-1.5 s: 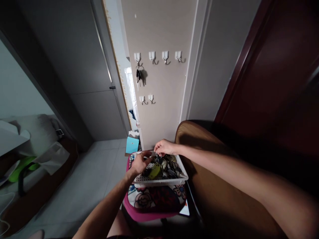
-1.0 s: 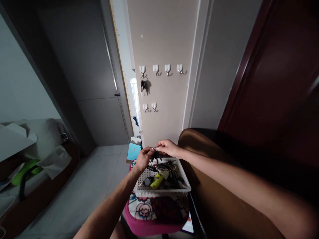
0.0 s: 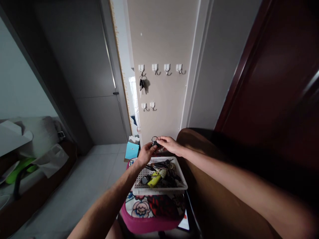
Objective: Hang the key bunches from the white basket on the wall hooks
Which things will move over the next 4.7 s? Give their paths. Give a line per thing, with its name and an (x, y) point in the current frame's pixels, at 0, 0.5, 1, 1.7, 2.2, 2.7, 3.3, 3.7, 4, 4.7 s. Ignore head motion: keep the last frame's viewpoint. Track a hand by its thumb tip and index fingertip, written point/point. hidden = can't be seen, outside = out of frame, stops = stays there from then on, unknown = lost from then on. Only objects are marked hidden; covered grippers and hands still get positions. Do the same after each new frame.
key bunch with silver clip: (156, 143) (156, 124) (155, 77) (155, 81) (156, 83) stops
left hand: (158, 145)/(159, 144) (158, 129)/(158, 123) (155, 90)/(151, 79) (154, 91)/(152, 81) (155, 142)/(156, 135) (157, 170)/(162, 168) (158, 170)/(162, 171) (157, 169)/(161, 171) (157, 169)/(161, 170) (163, 164)/(165, 156)
right hand: (157, 141)/(154, 141) (158, 124)/(155, 120) (159, 73)/(157, 71) (158, 77)/(156, 78) (165, 133)/(163, 131) (172, 171)/(168, 167) (171, 180)/(171, 178) (176, 189)/(174, 183) (176, 180)/(176, 180) (164, 151)/(164, 154)

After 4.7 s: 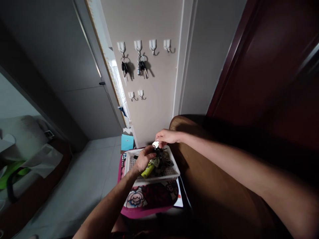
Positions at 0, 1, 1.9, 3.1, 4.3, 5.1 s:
key bunch with dark keys: (158, 149) (151, 140) (155, 60) (154, 64) stops
brass key bunch with large ring: hidden hidden hidden (166, 161) (159, 152) (153, 131)
left hand: (155, 154)/(157, 147) (151, 137)/(150, 137) (150, 100)/(150, 98) (152, 158)/(155, 159) (152, 159)/(155, 154) (150, 135)/(149, 137)
right hand: (156, 141)/(156, 145) (155, 138)/(152, 138) (155, 54)/(155, 56) (162, 152)/(161, 152) (158, 144)/(158, 145) (157, 124)/(158, 125)

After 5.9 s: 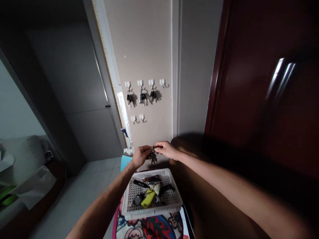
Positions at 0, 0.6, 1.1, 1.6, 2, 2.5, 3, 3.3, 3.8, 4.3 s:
brass key bunch with large ring: (154, 155) (159, 152) (158, 148) (168, 96) (164, 99) stops
left hand: (153, 151)/(155, 151) (155, 149)/(155, 151) (155, 137)/(156, 139) (148, 129)/(148, 127) (147, 136)/(147, 134) (144, 165)/(145, 163) (146, 185)/(150, 182) (145, 186)/(149, 183) (145, 186)/(147, 180) (139, 180)/(141, 175)
right hand: (155, 150)/(153, 149) (156, 145)/(158, 146) (159, 138)/(159, 140) (168, 85)/(168, 85) (166, 88)/(165, 88) (155, 138)/(154, 139) (162, 176)/(159, 175) (164, 182)/(162, 180) (161, 184)/(156, 181) (165, 194)/(163, 189)

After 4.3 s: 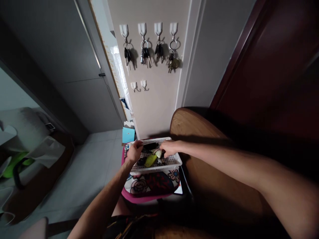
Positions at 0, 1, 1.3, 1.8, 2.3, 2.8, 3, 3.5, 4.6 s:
small bunch of black keys: (141, 160) (143, 149) (146, 142) (146, 138) (146, 134) (139, 125) (147, 126) (136, 97) (137, 99)
left hand: (141, 147)/(143, 143) (140, 144)/(140, 138) (146, 145)/(147, 136) (146, 144)/(152, 132) (140, 135)/(144, 127) (138, 122)/(143, 119) (143, 119)/(147, 116) (134, 92)/(133, 90) (150, 152)/(153, 150)
right hand: (166, 157)/(164, 154) (157, 150)/(156, 148) (149, 141)/(146, 135) (149, 132)/(148, 133) (152, 126)/(153, 127) (155, 127)/(151, 125) (153, 127)/(148, 126) (154, 128)/(150, 129) (160, 151)/(156, 150)

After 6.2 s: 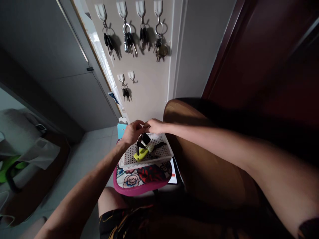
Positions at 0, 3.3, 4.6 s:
key bunch with black-headed keys: (109, 42) (104, 32) hidden
key bunch with silver clip: (129, 40) (129, 40) (132, 25)
key bunch with dark keys: (144, 37) (144, 37) (147, 27)
brass key bunch with large ring: (160, 45) (163, 35) (153, 65)
key bunch with black fob and strap: (144, 139) (137, 95) (137, 95)
left hand: (144, 130)/(146, 126) (113, 44)/(114, 44) (128, 27)/(130, 31)
right hand: (144, 132)/(144, 132) (161, 26)/(162, 32) (143, 37)/(145, 44)

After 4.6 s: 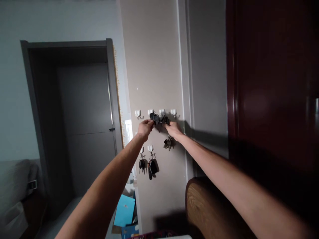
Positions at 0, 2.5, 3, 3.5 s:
key bunch with dark keys: (165, 120) (152, 118) hidden hidden
brass key bunch with large ring: (169, 142) (160, 128) hidden hidden
right hand: (162, 124)/(163, 126) (158, 111)/(160, 118) (159, 224)/(166, 235) (149, 164)/(149, 166)

